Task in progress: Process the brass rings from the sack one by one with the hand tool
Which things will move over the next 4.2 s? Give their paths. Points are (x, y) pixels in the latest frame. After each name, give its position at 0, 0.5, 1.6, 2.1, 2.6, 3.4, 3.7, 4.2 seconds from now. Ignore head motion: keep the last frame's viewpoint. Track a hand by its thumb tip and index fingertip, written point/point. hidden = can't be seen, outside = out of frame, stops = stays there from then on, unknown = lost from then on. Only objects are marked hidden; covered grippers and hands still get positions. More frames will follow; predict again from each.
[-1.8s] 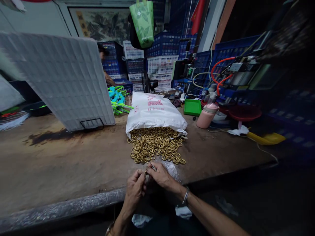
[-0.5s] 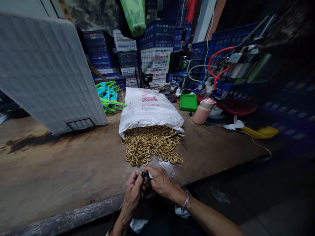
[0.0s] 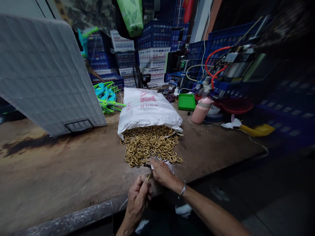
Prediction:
small knife with white-wrapped handle: (151, 167) (145, 151) (148, 161) (147, 165) (147, 165) (143, 173) (148, 163) (147, 156)
brass ring: (149, 178) (140, 179) hidden hidden hidden hidden hidden hidden
brass ring: hidden hidden (142, 167) (140, 170) (140, 171) (138, 174) (142, 176) (137, 179)
left hand: (146, 177)/(147, 185) (139, 177)/(141, 174) (142, 174)/(140, 169) (139, 172)/(141, 173) (139, 172)/(139, 176) (138, 172)/(138, 176) (140, 175)/(142, 178) (135, 176)/(139, 175)
right hand: (155, 171)/(150, 167) (148, 154)/(148, 150) (144, 164)/(142, 163) (140, 168)/(143, 172) (142, 167)/(143, 172) (148, 176)/(143, 173) (154, 166)/(150, 163) (150, 159)/(149, 154)

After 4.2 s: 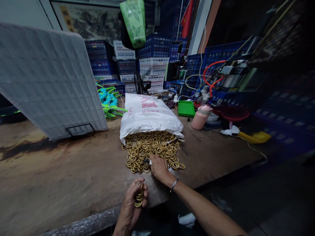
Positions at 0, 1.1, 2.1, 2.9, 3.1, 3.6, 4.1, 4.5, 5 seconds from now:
small knife with white-wrapped handle: (150, 162) (149, 172) (143, 183) (149, 173) (154, 165) (151, 168) (152, 173) (160, 176) (159, 180)
brass ring: hidden (143, 181) (139, 184) (146, 190) (152, 221) (153, 225) hidden hidden hidden
left hand: (139, 182)/(143, 181) (142, 181)/(143, 185) (140, 180)/(139, 184) (144, 189)/(145, 196) (150, 217)/(149, 229) (156, 212)/(158, 219) unknown
right hand: (153, 164)/(151, 160) (143, 175)/(146, 182) (148, 185)/(143, 183) (155, 178)/(151, 173) (156, 168)/(155, 164) (153, 169)/(153, 164) (157, 176)/(151, 168) (156, 184)/(154, 184) (153, 187)/(152, 191)

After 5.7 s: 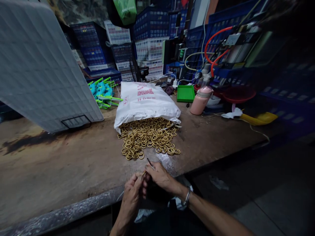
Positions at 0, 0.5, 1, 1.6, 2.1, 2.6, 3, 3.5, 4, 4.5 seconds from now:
small knife with white-wrapped handle: (151, 163) (147, 176) (150, 169) (167, 150) (152, 150) (148, 158) (149, 159) (151, 158) (146, 167) (163, 151)
brass ring: (144, 174) (142, 177) (146, 180) (146, 182) hidden hidden hidden hidden hidden hidden
brass ring: hidden hidden hidden hidden (147, 154) (140, 161) (142, 163) (143, 165) (140, 168) (143, 170)
left hand: (143, 174)/(145, 181) (143, 174)/(144, 179) (146, 181)/(147, 187) (148, 181)/(148, 177) (139, 166)/(139, 163) unknown
right hand: (146, 166)/(147, 175) (151, 180)/(146, 175) (159, 173)/(154, 168) (169, 152)/(168, 149) (149, 151)/(150, 155) (142, 162)/(142, 167) (143, 161)/(145, 165) (145, 159)/(145, 166) (152, 170)/(146, 165) (163, 153)/(164, 150)

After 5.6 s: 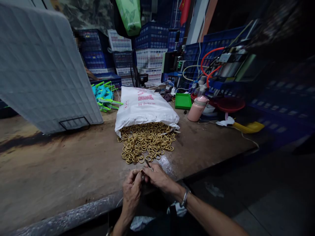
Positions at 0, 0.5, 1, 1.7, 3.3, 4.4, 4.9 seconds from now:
small knife with white-wrapped handle: (149, 165) (149, 168) (150, 168) (146, 172) (147, 171) (147, 176) (153, 161)
left hand: (143, 171)/(144, 174) (143, 173)/(143, 176) (141, 175)/(142, 179) (142, 176)/(142, 183) unknown
right hand: (144, 167)/(146, 176) (144, 169)/(145, 174) (145, 167)/(143, 173) (152, 177)/(146, 173) (141, 172)/(142, 177) (151, 180)/(145, 177) (157, 165)/(153, 161)

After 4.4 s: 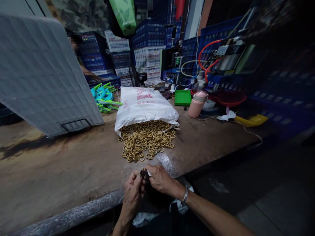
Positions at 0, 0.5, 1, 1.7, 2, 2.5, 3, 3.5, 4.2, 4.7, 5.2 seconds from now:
small knife with white-wrapped handle: (147, 174) (153, 159) (152, 155) (150, 170) (152, 160) (150, 162) (150, 168) (146, 171) (150, 165) (148, 156) (145, 166)
brass ring: hidden hidden hidden (144, 169) (145, 165) (144, 168) (143, 168) (141, 171) (143, 174) (134, 175) hidden
left hand: (141, 173)/(142, 177) (144, 175)/(147, 181) (139, 174)/(142, 173) (144, 164)/(145, 169) (146, 166)/(146, 171) (143, 167)/(144, 172) (140, 169)/(142, 171) (141, 169)/(142, 173) (141, 173)/(142, 179) (133, 169)/(136, 171) (137, 167)/(139, 169)
right hand: (152, 177)/(145, 174) (158, 163)/(153, 159) (156, 157)/(152, 156) (150, 170)/(146, 169) (147, 160)/(148, 165) (145, 163)/(148, 168) (149, 170)/(146, 171) (152, 175)/(145, 170) (155, 168)/(151, 166) (151, 159)/(150, 156) (147, 169)/(142, 164)

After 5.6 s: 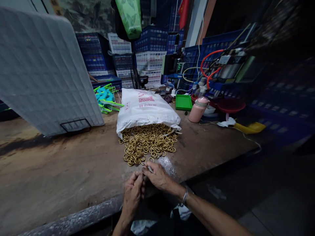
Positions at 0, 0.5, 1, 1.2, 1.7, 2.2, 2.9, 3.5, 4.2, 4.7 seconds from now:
small knife with white-wrapped handle: (150, 168) (152, 166) (147, 176) (151, 168) (152, 160) (154, 165) (153, 170) (152, 167) (149, 176) (150, 164)
brass ring: (143, 172) (144, 174) (142, 176) (149, 188) hidden hidden hidden hidden hidden hidden
brass ring: (151, 160) (151, 160) (151, 160) (151, 160) hidden hidden (146, 175) stops
left hand: (143, 174)/(144, 176) (143, 174)/(143, 179) (142, 175)/(142, 180) (149, 187)/(151, 193) (152, 202)/(152, 201) (159, 207)/(158, 214) (147, 175)/(147, 179) (146, 175)/(146, 180) (146, 175)/(145, 177) (144, 179)/(146, 183)
right hand: (143, 168)/(147, 174) (146, 167)/(146, 173) (152, 180)/(146, 175) (157, 173)/(153, 167) (156, 162)/(155, 159) (159, 168)/(154, 163) (148, 170)/(150, 175) (148, 170)/(149, 176) (153, 180)/(147, 178) (155, 167)/(151, 164)

